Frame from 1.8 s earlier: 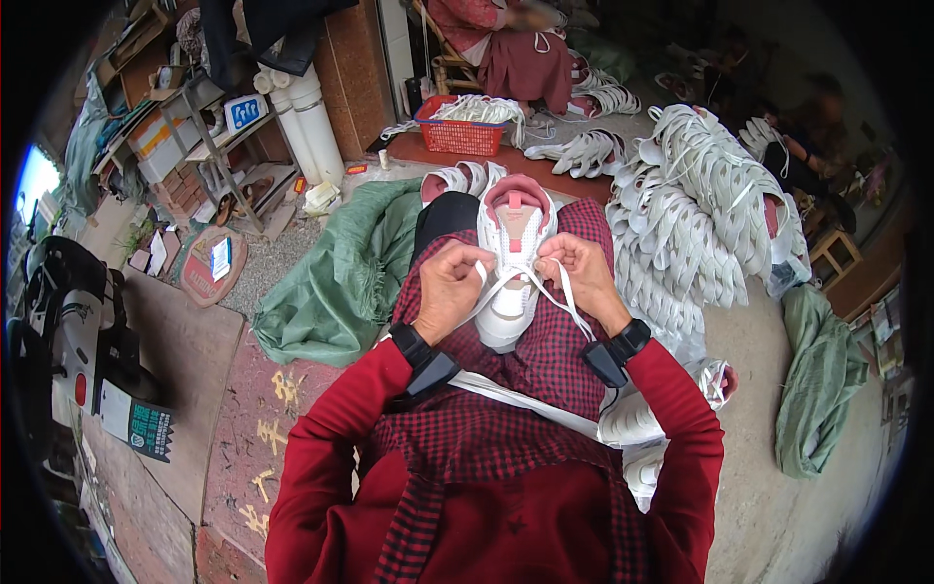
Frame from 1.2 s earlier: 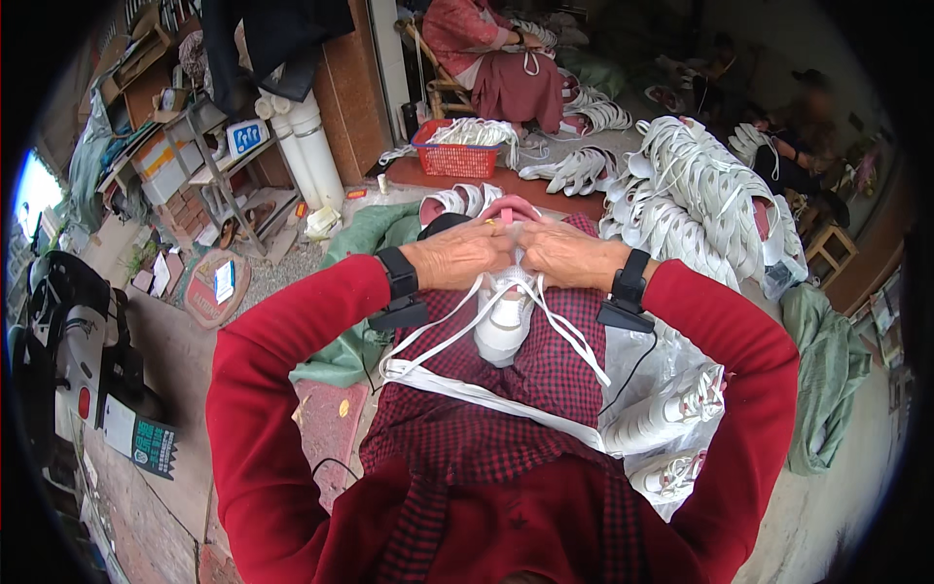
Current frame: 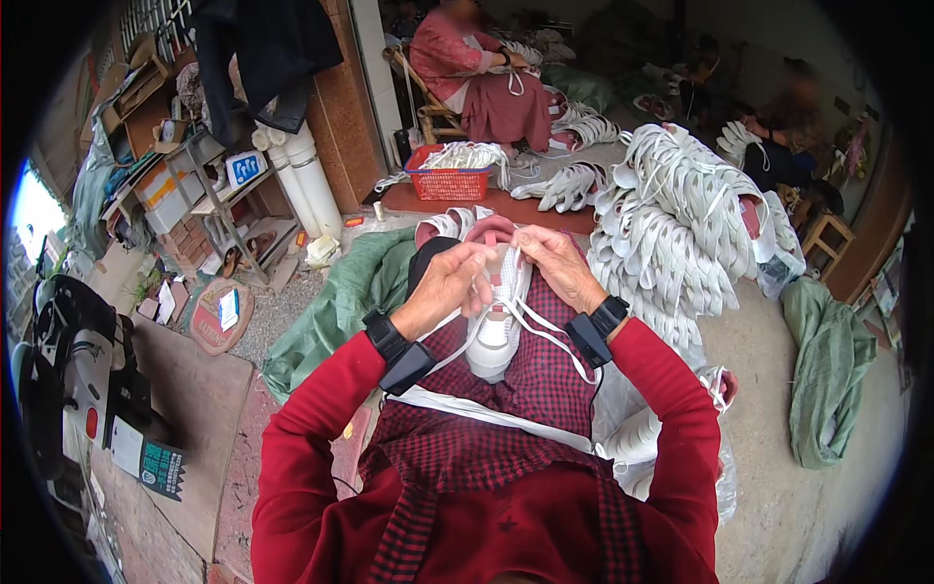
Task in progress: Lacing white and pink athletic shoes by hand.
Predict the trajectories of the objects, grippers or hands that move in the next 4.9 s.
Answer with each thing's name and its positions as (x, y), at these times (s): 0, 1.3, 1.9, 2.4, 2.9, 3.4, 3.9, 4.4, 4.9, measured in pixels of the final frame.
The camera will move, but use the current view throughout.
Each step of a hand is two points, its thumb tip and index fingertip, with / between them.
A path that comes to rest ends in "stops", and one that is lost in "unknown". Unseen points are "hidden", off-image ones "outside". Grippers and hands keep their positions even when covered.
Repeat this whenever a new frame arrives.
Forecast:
left hand: (488, 257)/(497, 262) (458, 268)/(462, 270) (316, 229)/(303, 198) (502, 305)/(498, 293) (478, 304)/(478, 294) (488, 299)/(477, 295) (473, 294)/(464, 294) (457, 271)/(448, 270) (316, 262)/(322, 254)
right hand: (519, 237)/(508, 248) (510, 267)/(509, 279) (722, 192)/(712, 190) (653, 200)/(657, 176) (524, 302)/(517, 288) (515, 293)/(516, 285) (525, 278)/(535, 284) (535, 286)/(539, 275) (646, 268)/(636, 258)

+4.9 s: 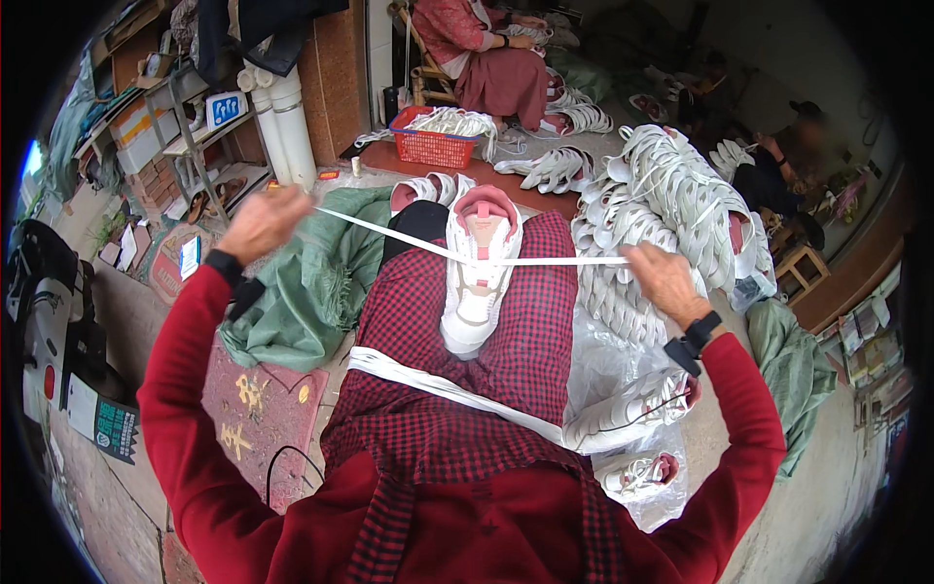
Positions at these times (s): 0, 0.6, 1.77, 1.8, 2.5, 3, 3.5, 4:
left hand: (291, 213)/(299, 205) (97, 210)/(99, 189) (455, 256)/(456, 243) (456, 257)/(456, 242) (460, 254)/(460, 247) (455, 258)/(466, 225) (488, 251)/(495, 241) (464, 253)/(462, 253)
right hand: (634, 265)/(626, 254) (811, 254)/(810, 238) (507, 264)/(507, 255) (507, 265)/(508, 253) (486, 247)/(472, 228) (481, 244)/(480, 230) (534, 240)/(547, 221) (480, 233)/(488, 215)

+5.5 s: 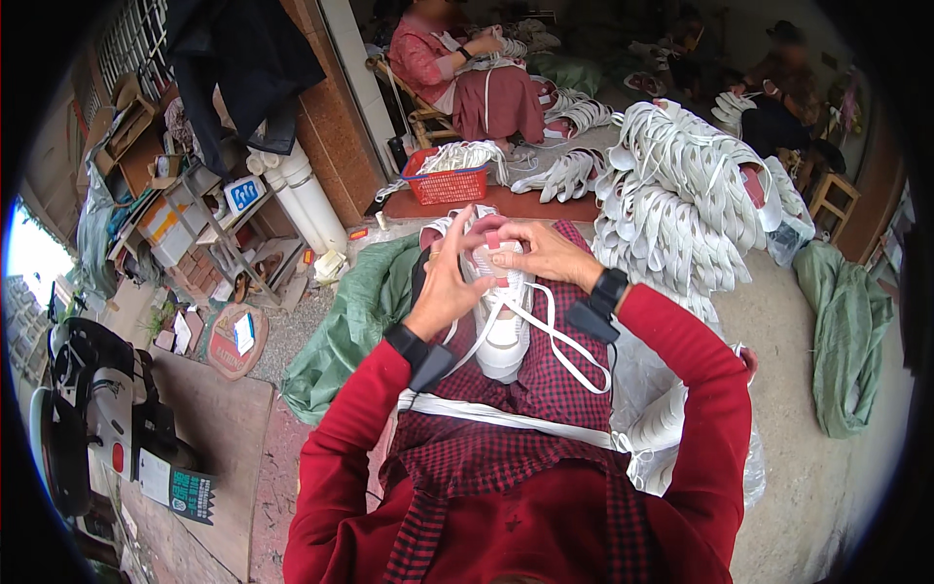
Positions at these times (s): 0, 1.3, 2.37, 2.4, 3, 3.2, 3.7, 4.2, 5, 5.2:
flat white shoelace: (506, 298) (519, 285) (526, 296) (526, 297) (498, 287) (494, 289) (496, 291) (502, 294) stops
left hand: (487, 279)/(470, 212) (500, 269)/(508, 232) (514, 285)/(518, 285) (514, 285)/(518, 285) (407, 277)/(408, 278) (419, 277)/(420, 275) (461, 263)/(458, 256) (499, 277)/(493, 252) (497, 278)/(493, 260) (500, 284)/(500, 260)
right hand: (494, 264)/(490, 245) (576, 243)/(569, 241) (542, 286)/(536, 266) (543, 285)/(538, 266) (517, 242)/(522, 243) (464, 258)/(462, 250) (487, 261)/(494, 269) (520, 284)/(521, 277) stops

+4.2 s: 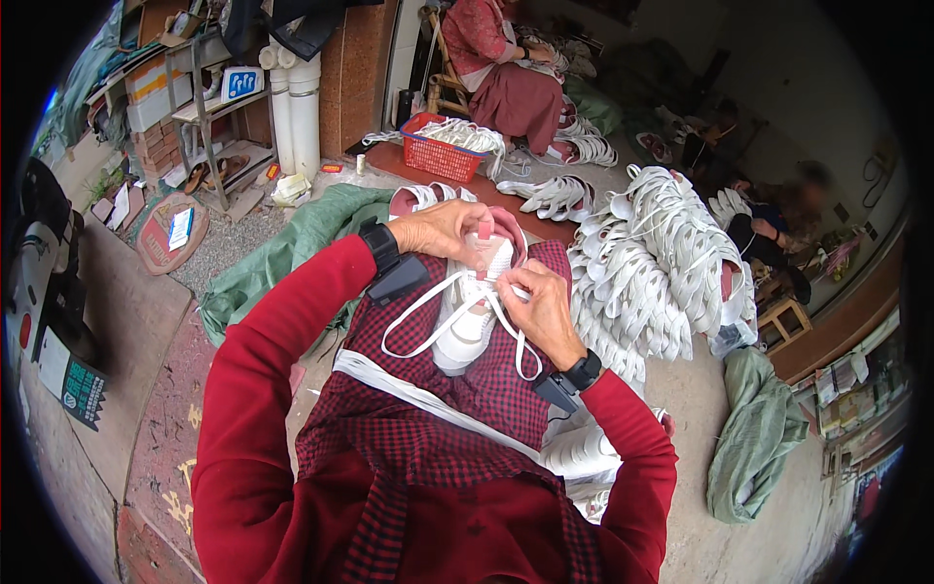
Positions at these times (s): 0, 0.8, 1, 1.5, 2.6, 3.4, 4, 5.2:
left hand: (482, 269)/(483, 243) (476, 270)/(476, 250) (477, 276)/(484, 253) (477, 272)/(512, 245) (481, 269)/(480, 235) (400, 265)/(392, 266) (459, 278)/(439, 274) (404, 247)/(404, 242)
right hand: (501, 284)/(504, 279) (500, 278)/(499, 274) (496, 278)/(497, 272) (501, 279)/(505, 276) (486, 282)/(495, 215) (484, 262)/(484, 230) (490, 282)/(507, 278) (525, 285)/(521, 271)

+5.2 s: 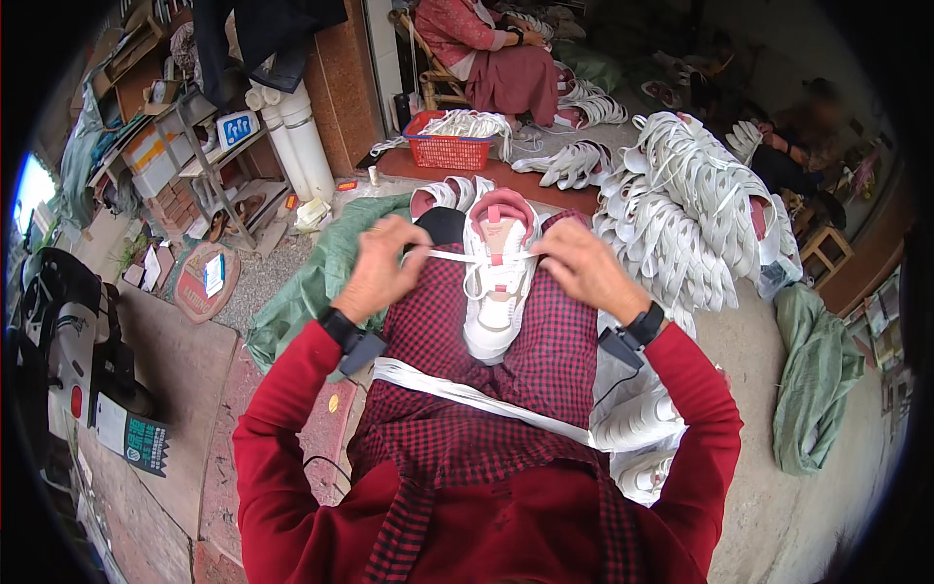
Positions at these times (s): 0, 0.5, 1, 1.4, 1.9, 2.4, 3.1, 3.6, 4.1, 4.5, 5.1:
flat white shoelace: (496, 263) (501, 276) (505, 273) (509, 278) (505, 266) (497, 265) (504, 263) (503, 259) (498, 261) (495, 269) (502, 258)
left hand: (422, 249)/(421, 245) (502, 300)/(487, 255) (501, 302)/(485, 257) (502, 302)/(489, 253) (485, 276)/(478, 253) (400, 240)/(391, 263) (499, 232)/(489, 212) (507, 223)/(489, 223) (489, 221)/(482, 207) (468, 301)/(461, 287) (479, 255)/(465, 263)
right hand: (549, 263)/(542, 249) (536, 297)/(536, 289) (535, 281)/(527, 271) (538, 308)/(535, 295) (552, 261)/(541, 241) (541, 270)/(529, 245) (523, 260)/(526, 261) (522, 262)/(526, 258) (532, 247)/(537, 265) (525, 246)/(545, 271) (554, 239)/(558, 219)

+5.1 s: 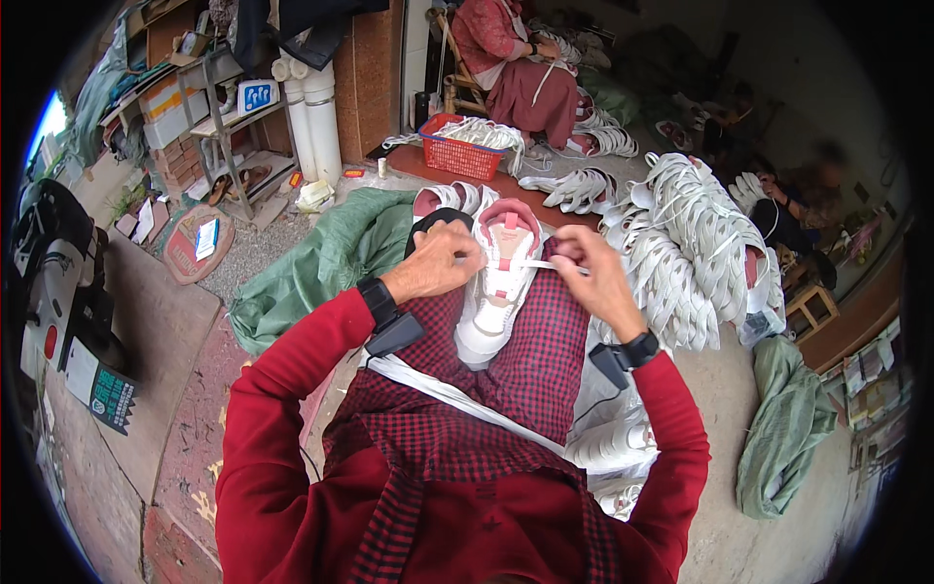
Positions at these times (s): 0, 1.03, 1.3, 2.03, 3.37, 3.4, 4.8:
flat white shoelace: (502, 267) (502, 264) (503, 264) (499, 269) (500, 272) (500, 272) (524, 270)
left hand: (480, 261)/(464, 267) (352, 239)/(355, 231) (229, 192)/(231, 185) (453, 236)/(458, 230) (477, 263)/(484, 255) (479, 263)/(487, 255) (513, 261)/(509, 259)
right hand: (555, 257)/(563, 238) (656, 287)/(645, 276) (738, 304)/(735, 294) (539, 268)/(538, 260) (529, 242)/(511, 225) (523, 239)/(505, 223) (548, 263)/(533, 242)

